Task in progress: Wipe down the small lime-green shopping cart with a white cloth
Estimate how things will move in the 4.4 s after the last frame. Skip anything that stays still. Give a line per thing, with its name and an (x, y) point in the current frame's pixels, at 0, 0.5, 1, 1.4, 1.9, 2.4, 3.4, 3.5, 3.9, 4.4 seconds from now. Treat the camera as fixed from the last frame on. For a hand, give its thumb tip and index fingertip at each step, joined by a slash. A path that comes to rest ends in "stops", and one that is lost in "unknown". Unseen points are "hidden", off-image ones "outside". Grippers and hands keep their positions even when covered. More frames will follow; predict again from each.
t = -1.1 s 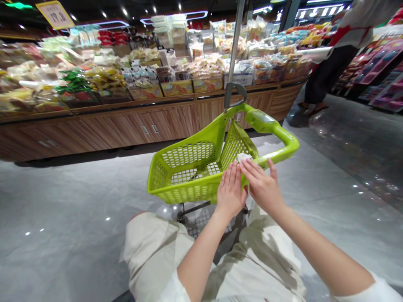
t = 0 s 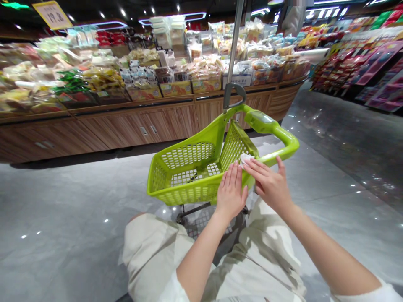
small lime-green shopping cart: (212, 167) (213, 167) (217, 162) (218, 155) (218, 150) stops
white cloth: (246, 159) (284, 145) (269, 163) (229, 166) (199, 151) (199, 150) (237, 170) (236, 173) (233, 177) (235, 184)
left hand: (247, 187)/(241, 166) (241, 186)/(240, 167) (216, 180)/(217, 165) (192, 166)/(194, 155) unknown
right hand: (258, 177)/(243, 165) (295, 151)/(285, 150) (275, 169)/(264, 167) (227, 176)/(222, 170) (193, 163)/(190, 155) (195, 168)/(189, 155) (230, 172)/(238, 165) (231, 177)/(233, 163) (232, 182)/(231, 175) (246, 190)/(234, 182)

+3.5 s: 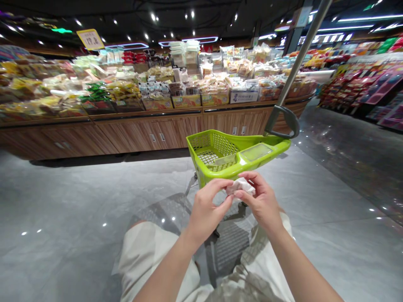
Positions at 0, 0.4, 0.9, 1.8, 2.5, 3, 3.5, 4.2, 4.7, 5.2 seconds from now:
small lime-green shopping cart: (227, 162) (227, 162) (227, 162) (227, 162) (228, 162) (223, 160) (218, 159) (215, 160) stops
white cloth: (241, 187) (237, 191) (239, 199) (249, 199) (246, 161) (217, 166) (210, 161) (209, 161) (222, 157) (218, 156)
left hand: (234, 195)/(236, 186) (235, 200)/(232, 184) (235, 203)/(230, 198) (248, 210)/(244, 204) (222, 191)/(222, 165) (213, 186)/(211, 161) (211, 182)/(207, 159) stops
right hand: (236, 191)/(238, 177) (237, 196)/(236, 189) (250, 205)/(238, 196) (253, 208)/(248, 191) (248, 172)/(242, 156) (227, 176)/(218, 162) (220, 172)/(209, 160) (222, 173)/(209, 160) (226, 169)/(216, 156) (225, 167)/(217, 154)

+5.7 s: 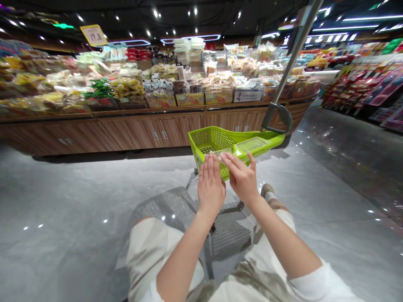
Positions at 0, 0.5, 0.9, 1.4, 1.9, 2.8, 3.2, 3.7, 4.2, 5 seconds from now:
white cloth: (222, 157) (234, 153) (223, 159) (235, 152) (218, 159) (232, 150) (222, 155) (239, 149) (219, 160) (235, 153)
right hand: (232, 168)/(221, 155) (238, 167)/(231, 151) (235, 171)/(225, 156) (239, 169)/(229, 153) (231, 171)/(221, 158) (236, 163)/(225, 150) (236, 163)/(223, 152) (241, 165)/(232, 150) (229, 172)/(221, 158) (238, 167)/(231, 154)

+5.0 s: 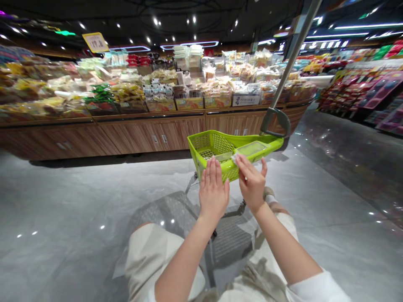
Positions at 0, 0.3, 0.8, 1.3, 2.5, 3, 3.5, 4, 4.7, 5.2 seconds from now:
white cloth: (236, 158) (237, 156) (226, 160) (222, 163) (239, 156) (222, 166) (234, 161) (237, 157) (230, 156) (227, 162)
right hand: (238, 172)/(232, 159) (238, 171)/(232, 158) (232, 172)/(224, 161) (233, 171)/(223, 160) (242, 172)/(231, 157) (234, 178)/(225, 166) (240, 174)/(232, 162) (241, 171)/(233, 158) (236, 165)/(226, 157) (233, 170)/(226, 158)

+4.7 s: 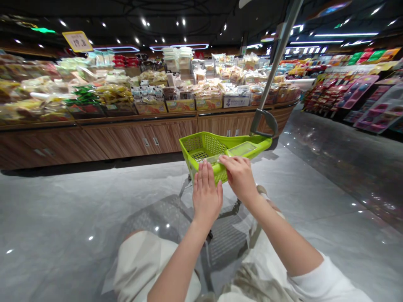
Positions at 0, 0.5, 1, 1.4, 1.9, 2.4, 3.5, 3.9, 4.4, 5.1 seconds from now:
white cloth: (220, 159) (216, 164) (209, 164) (210, 167) (229, 160) (214, 168) (227, 160) (233, 157) (209, 166) (213, 170)
left hand: (217, 183)/(209, 163) (215, 183)/(208, 164) (212, 184)/(207, 164) (213, 184)/(208, 164) (211, 188)/(208, 164) stops
right hand: (225, 167)/(216, 159) (222, 173)/(215, 161) (216, 181)/(207, 167) (221, 182)/(211, 170) (232, 177)/(226, 161) (227, 179)/(216, 166) (233, 174)/(223, 161) (234, 172)/(224, 157) (222, 172)/(211, 163) (225, 181)/(213, 169)

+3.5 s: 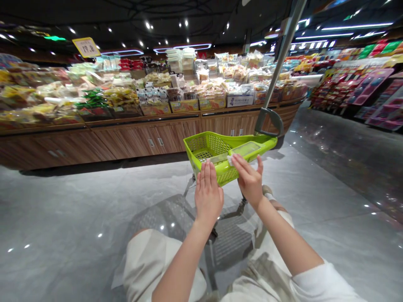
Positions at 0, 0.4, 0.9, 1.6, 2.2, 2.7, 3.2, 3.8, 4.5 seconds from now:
small lime-green shopping cart: (220, 160) (220, 161) (220, 160) (219, 161) (219, 161) (220, 161) (222, 161) (218, 171) (215, 172)
white cloth: (231, 159) (237, 156) (213, 165) (217, 169) (220, 168) (216, 170) (253, 149) (241, 160) (242, 156)
left hand: (216, 186)/(212, 164) (217, 186)/(212, 163) (217, 186)/(212, 163) (215, 186)/(211, 164) (216, 187)/(211, 164) (215, 188)/(209, 164) (211, 187)/(209, 166) (225, 191)/(220, 164) (221, 189)/(215, 165)
right hand: (237, 174)/(227, 160) (238, 171)/(228, 156) (227, 171)/(215, 162) (229, 180)/(218, 168) (230, 181)/(220, 168) (229, 181)/(217, 170) (260, 159)/(249, 148) (251, 170)/(239, 160) (247, 168)/(236, 155)

